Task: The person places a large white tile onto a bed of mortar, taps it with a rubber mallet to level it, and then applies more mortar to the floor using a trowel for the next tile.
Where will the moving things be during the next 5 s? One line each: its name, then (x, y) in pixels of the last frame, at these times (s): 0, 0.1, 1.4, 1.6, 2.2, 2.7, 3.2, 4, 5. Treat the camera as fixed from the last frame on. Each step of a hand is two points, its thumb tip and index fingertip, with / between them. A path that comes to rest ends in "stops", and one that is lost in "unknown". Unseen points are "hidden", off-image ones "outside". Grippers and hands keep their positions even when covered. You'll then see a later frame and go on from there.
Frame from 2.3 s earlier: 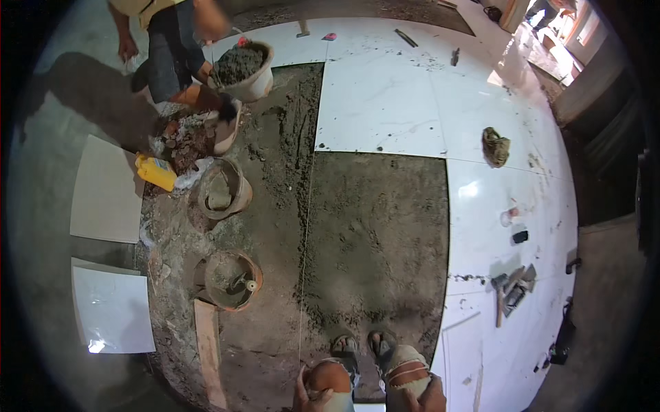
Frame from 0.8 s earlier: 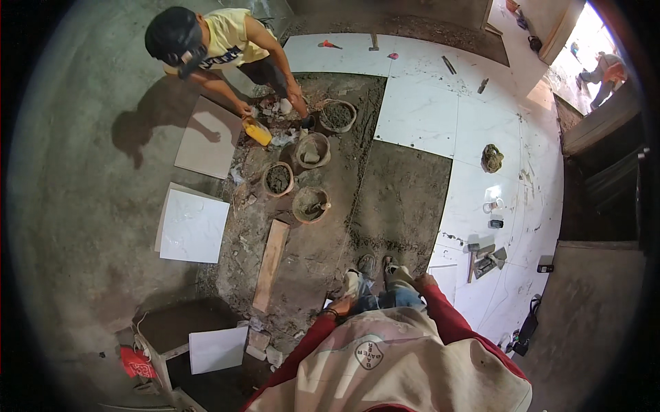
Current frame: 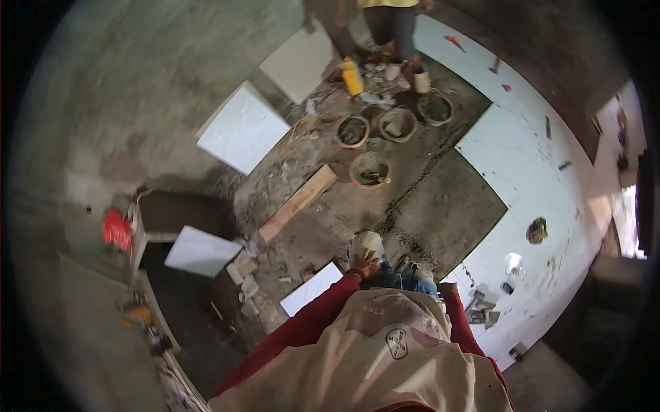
clear plastic film: hidden hidden hidden hidden hidden (246, 116) (245, 128) (276, 156) (328, 115)
left hand: (378, 271)/(379, 260) (378, 274)/(375, 260) (252, 218)/(254, 220) (248, 191)/(250, 199) (227, 141)/(227, 142) (217, 132)/(223, 131) (228, 137)/(229, 137) (247, 150)/(249, 156) (217, 125)/(209, 117)
right hand: (435, 284)/(435, 284) (439, 285)/(439, 288) (360, 211)/(360, 214) (340, 182)/(341, 187) (312, 120)/(316, 126) (266, 162)/(268, 167) (255, 159)/(258, 164) (261, 155)/(264, 155) (285, 110)/(292, 101)

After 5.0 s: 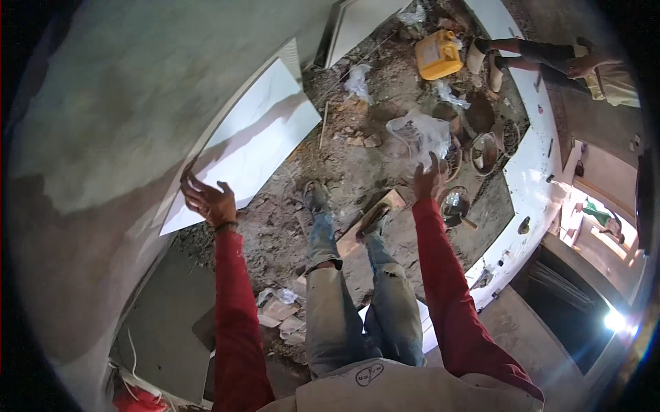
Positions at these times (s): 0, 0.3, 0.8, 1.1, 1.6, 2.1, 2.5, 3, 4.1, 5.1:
large white marble-pattern tile: (247, 139) (246, 145) (262, 182) (300, 197) (331, 209) (328, 213) (312, 232) (353, 279) (441, 321) (471, 339)
clear plastic film: (421, 134) (395, 125) stops
left hand: (217, 184)/(187, 172) (213, 185)/(186, 176) (240, 216)/(222, 207) (292, 255)/(285, 238) (308, 255)/(297, 247) (264, 267)/(260, 270) (278, 257)/(271, 260) (270, 275)/(254, 280) (509, 291)/(506, 287) (530, 373)/(540, 364)
right hand: (419, 166)/(434, 153) (413, 166)/(426, 156) (347, 150)/(361, 140) (401, 132)/(386, 147) (386, 156)/(398, 164) (378, 160)/(381, 159) (389, 218)/(387, 212) (436, 312)/(432, 308) (475, 364)/(474, 358) (477, 378)/(480, 372)

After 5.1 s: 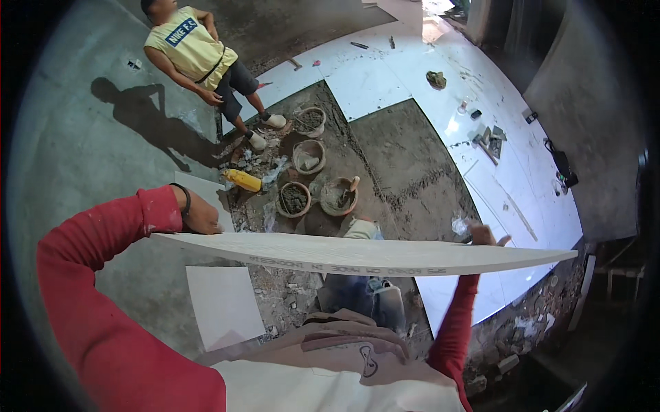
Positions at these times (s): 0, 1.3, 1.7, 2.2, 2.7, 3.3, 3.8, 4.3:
large white marble-pattern tile: (356, 254) (414, 181) (420, 174) (402, 150) (395, 149) stops
left hand: (226, 237)/(207, 231) (345, 182)/(347, 195) (360, 185)/(362, 197) (364, 162)/(366, 170) (361, 166)/(364, 172) (360, 165)/(364, 172) (359, 165)/(363, 171) (358, 166)/(358, 173)
right hand: (510, 238)/(477, 237) (489, 173)/(492, 185) (482, 156)/(487, 168) (448, 135)/(451, 144) (442, 135)/(443, 141) stops

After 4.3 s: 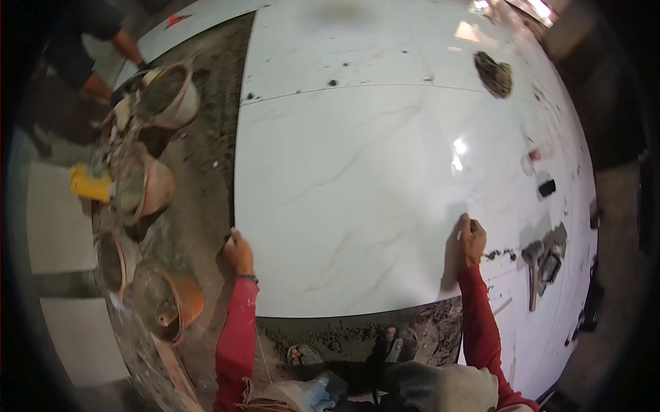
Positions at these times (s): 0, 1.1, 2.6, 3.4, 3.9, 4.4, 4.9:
rubber mallet with wooden handle: (532, 270) (532, 270) (532, 270) (426, 199) (404, 184) (438, 203) (433, 258)
left hand: (233, 229)/(239, 237) (203, 219)/(208, 212) (280, 311)/(264, 281) (339, 257)/(314, 220) (361, 254)/(342, 221) (400, 276)/(390, 239) (384, 280)/(376, 244)
right hand: (467, 215)/(464, 226) (560, 196)/(559, 189) (493, 247)/(503, 238) (430, 238)/(433, 235) (410, 218)/(416, 220) (430, 240)/(438, 243) (426, 294)/(434, 293)

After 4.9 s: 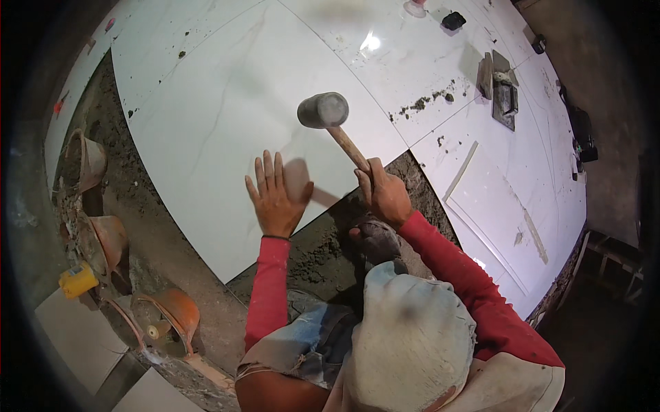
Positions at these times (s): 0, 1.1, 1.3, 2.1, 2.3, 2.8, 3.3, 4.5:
rubber mallet with wooden handle: (340, 136) (205, 120) (191, 113) (207, 96) (211, 90) (199, 142) (170, 199) (202, 190)
left hand: (311, 186)/(277, 156) (295, 234)/(261, 210) (295, 234)/(261, 209) (295, 235)/(261, 210) (294, 235)/(259, 211) (291, 236)/(259, 213) (298, 234)/(268, 233) (268, 280)/(262, 280)
right hand: (359, 177)/(370, 172) (255, 134)/(236, 118) (242, 126)/(222, 104) (246, 109)/(232, 82) (253, 116)/(239, 91) (232, 157)/(211, 136) (231, 185)/(211, 175) (262, 179)/(241, 163)

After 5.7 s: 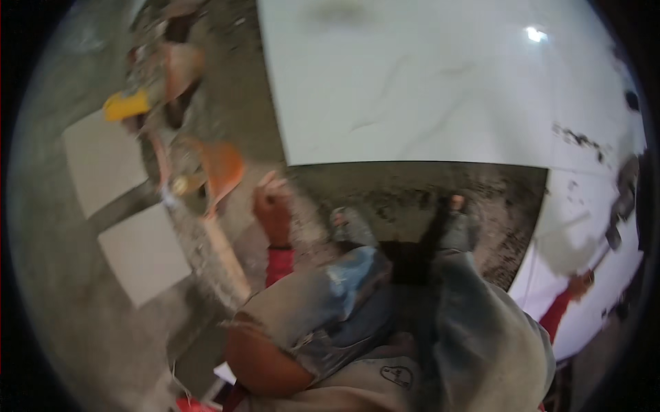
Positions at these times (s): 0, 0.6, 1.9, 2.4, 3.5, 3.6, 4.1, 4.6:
large white marble-pattern tile: (412, 77) (412, 77) (395, 34) (389, 39) outside outside (158, 49) (155, 62)
left hand: (275, 188)/(276, 179) (300, 180)/(296, 169) (281, 178)/(287, 167) (250, 124)/(275, 123) (226, 74)/(243, 79) (197, 75)/(210, 70) (37, 145)/(41, 144) (58, 145)/(54, 143)
right hand: (586, 269)/(593, 270) (541, 181)/(541, 170) (563, 175)/(553, 170) (573, 89)/(562, 87) unknown

